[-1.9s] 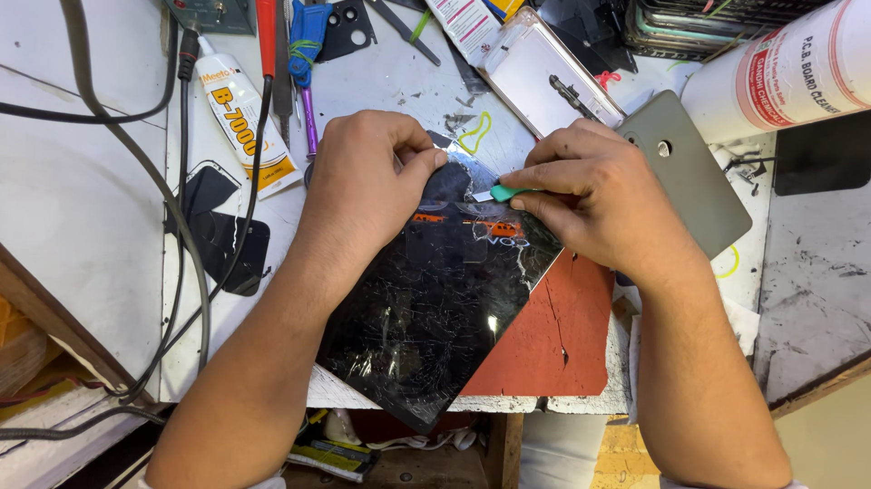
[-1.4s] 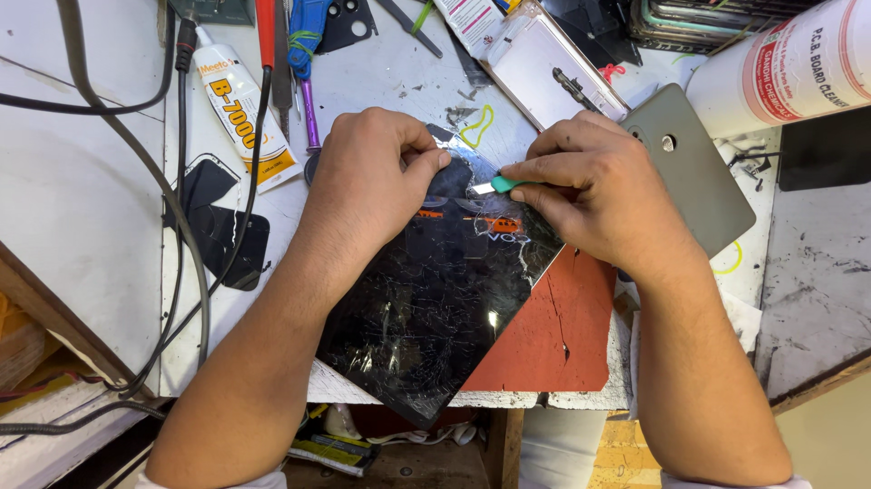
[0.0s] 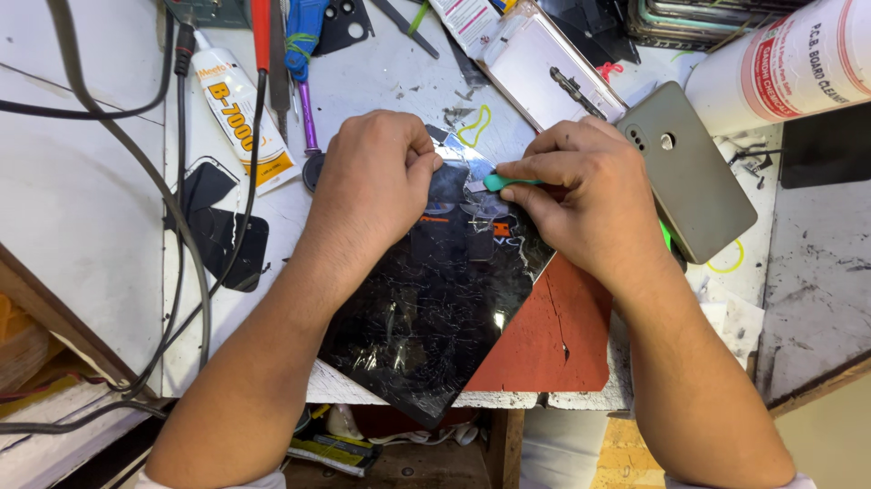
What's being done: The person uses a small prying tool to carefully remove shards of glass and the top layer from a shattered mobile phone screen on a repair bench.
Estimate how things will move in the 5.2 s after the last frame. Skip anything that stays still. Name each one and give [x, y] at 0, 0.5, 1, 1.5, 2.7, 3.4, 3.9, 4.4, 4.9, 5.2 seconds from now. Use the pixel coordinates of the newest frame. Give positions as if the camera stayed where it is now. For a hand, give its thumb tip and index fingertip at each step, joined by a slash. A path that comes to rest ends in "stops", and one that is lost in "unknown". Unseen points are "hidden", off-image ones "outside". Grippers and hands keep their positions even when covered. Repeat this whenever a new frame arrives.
green utility knife: [517, 182] [519, 177] [539, 143] [523, 175] [515, 179] [522, 188] stops
left hand: [433, 155]/[422, 162] [432, 153]/[421, 154] [431, 155]/[419, 160] [429, 158]/[418, 159] [445, 143]/[450, 126] [449, 150]/[454, 141] stops
right hand: [508, 196]/[500, 168] [507, 188]/[506, 165] [531, 155]/[531, 132] [519, 189]/[509, 163] [509, 193]/[501, 168] [520, 202]/[506, 175] stops

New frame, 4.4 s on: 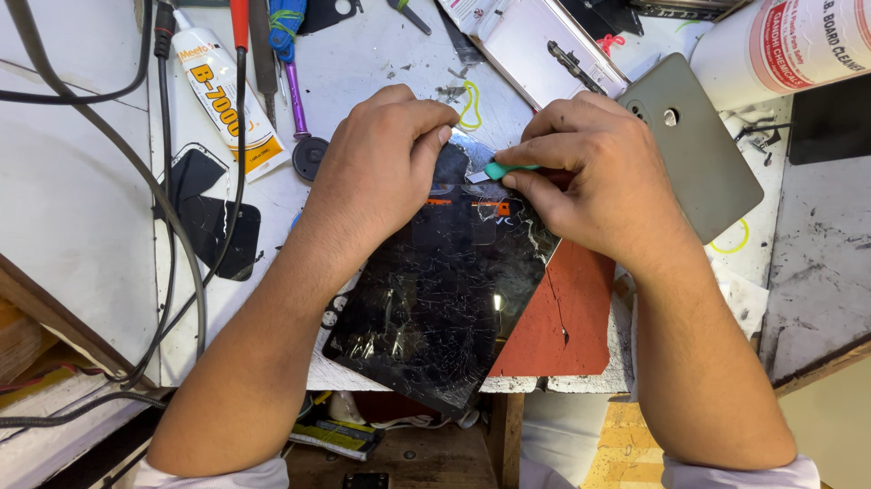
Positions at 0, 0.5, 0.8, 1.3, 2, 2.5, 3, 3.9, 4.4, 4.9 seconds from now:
green utility knife: [517, 168] [518, 167] [516, 171] [523, 157] [519, 176] [520, 160] [517, 179] [515, 170] [515, 153] [574, 115]
right hand: [515, 183]/[500, 157] [512, 183]/[501, 157] [513, 184]/[501, 159] [514, 165]/[513, 146] [512, 187]/[510, 164] [513, 167]/[520, 150] [511, 183]/[517, 167] [506, 176]/[511, 160] [513, 160]/[519, 147] [553, 114]/[563, 109]

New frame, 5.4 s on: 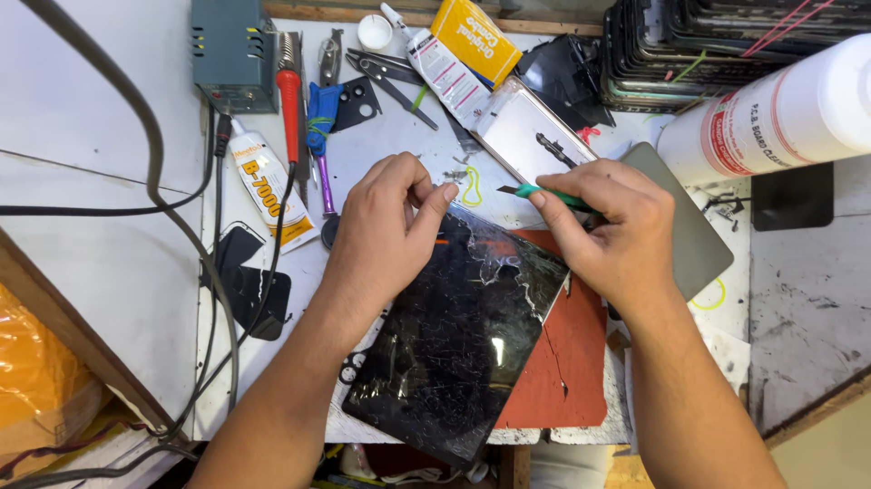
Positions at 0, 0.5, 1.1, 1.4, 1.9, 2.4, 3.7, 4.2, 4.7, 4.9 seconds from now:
green utility knife: [563, 198] [562, 180] [574, 215] [561, 201] [557, 181] [569, 173] [535, 179] [536, 173] stops
shattered black screen panel: [456, 330] [454, 330] [445, 317] [441, 318] [447, 321] [452, 324] stops
left hand: [451, 191]/[421, 199] [457, 211]/[429, 192] [438, 187]/[433, 183] [441, 188]/[433, 188] [457, 211]/[447, 212] [453, 211]/[440, 213] [466, 242]/[440, 222] stops
right hand: [542, 197]/[548, 181] [558, 184]/[578, 155] [527, 212]/[538, 190] [521, 222]/[530, 198] [528, 191]/[525, 196] [541, 183]/[541, 193] [502, 193]/[515, 196] [504, 188]/[514, 191] [505, 181]/[516, 191] [506, 179]/[517, 191]

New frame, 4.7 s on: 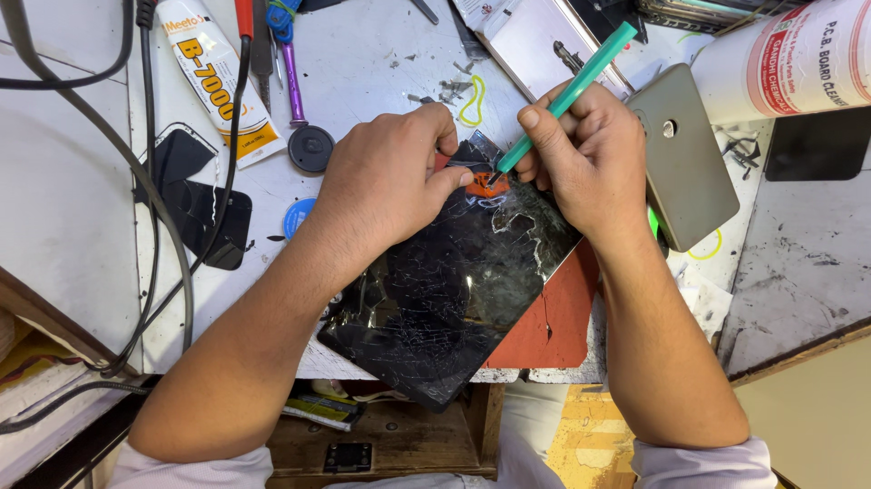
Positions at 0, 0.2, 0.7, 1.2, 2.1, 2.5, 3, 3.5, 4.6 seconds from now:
green utility knife: [565, 99] [566, 98] [572, 93] [579, 89] [617, 62] [564, 163] [553, 174] stops
right hand: [524, 109]/[534, 123] [526, 106]/[535, 123] [530, 103]/[538, 118] [545, 95]/[552, 103] [600, 102]/[655, 39] [534, 202]/[530, 129] [537, 201]/[538, 168] [529, 195]/[534, 162] [533, 197]/[540, 166]

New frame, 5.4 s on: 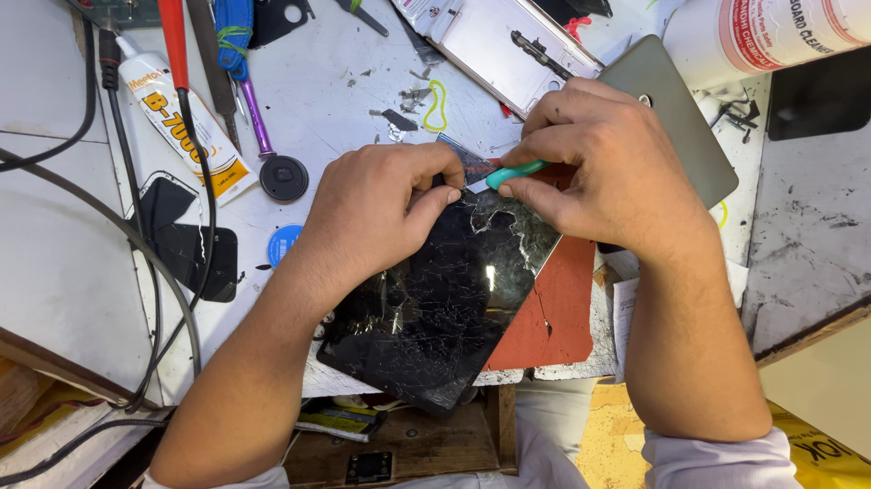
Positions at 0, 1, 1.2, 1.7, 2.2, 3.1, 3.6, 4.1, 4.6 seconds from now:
left hand: [455, 195]/[453, 186] [448, 190]/[441, 181] [434, 162]/[428, 158] [412, 146]/[405, 95] [421, 154]/[416, 108] [399, 125]/[402, 123] [426, 155]/[416, 132] stops
right hand: [513, 194]/[515, 161] [512, 193]/[516, 160] [509, 192]/[514, 163] [499, 190]/[508, 158] [496, 187]/[503, 157] [502, 194]/[511, 166] [495, 193]/[505, 164] stops

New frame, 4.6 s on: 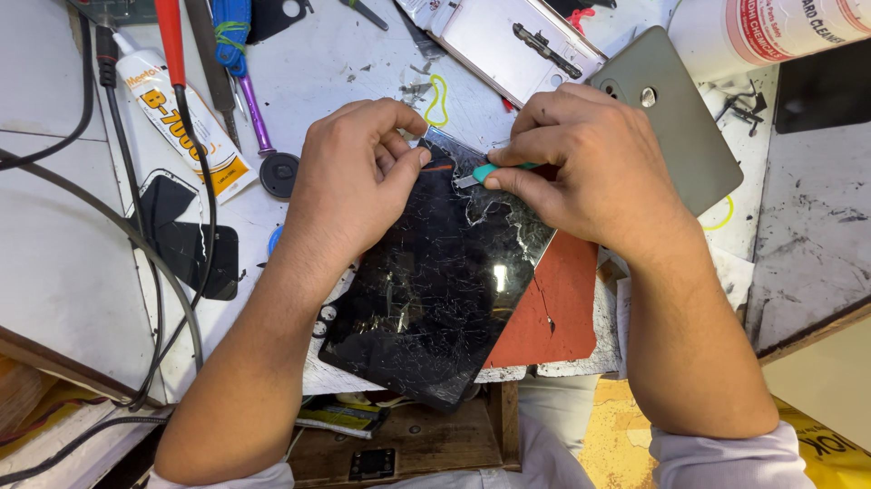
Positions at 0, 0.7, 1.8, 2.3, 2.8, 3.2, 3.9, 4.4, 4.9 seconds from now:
green utility knife: [510, 168] [514, 161] [571, 120] [502, 150] [504, 144] [524, 118] [503, 166] stops
shattered black screen panel: [437, 270] [438, 268] [485, 272] [437, 270] [426, 267] stops
left hand: [420, 154]/[416, 130] [423, 151]/[421, 126] [418, 106]/[408, 138] [423, 149]/[420, 135] [429, 157]/[417, 121] [452, 175]/[428, 121] [411, 135]/[408, 119] [411, 135]/[407, 126] [417, 143]/[407, 124]
right hand: [491, 187]/[500, 157] [495, 180]/[502, 150] [534, 150]/[556, 102] [484, 171]/[482, 133] [488, 156]/[494, 113] [505, 128]/[523, 107] [489, 186]/[496, 160] [485, 186]/[495, 159] [482, 181]/[491, 156]

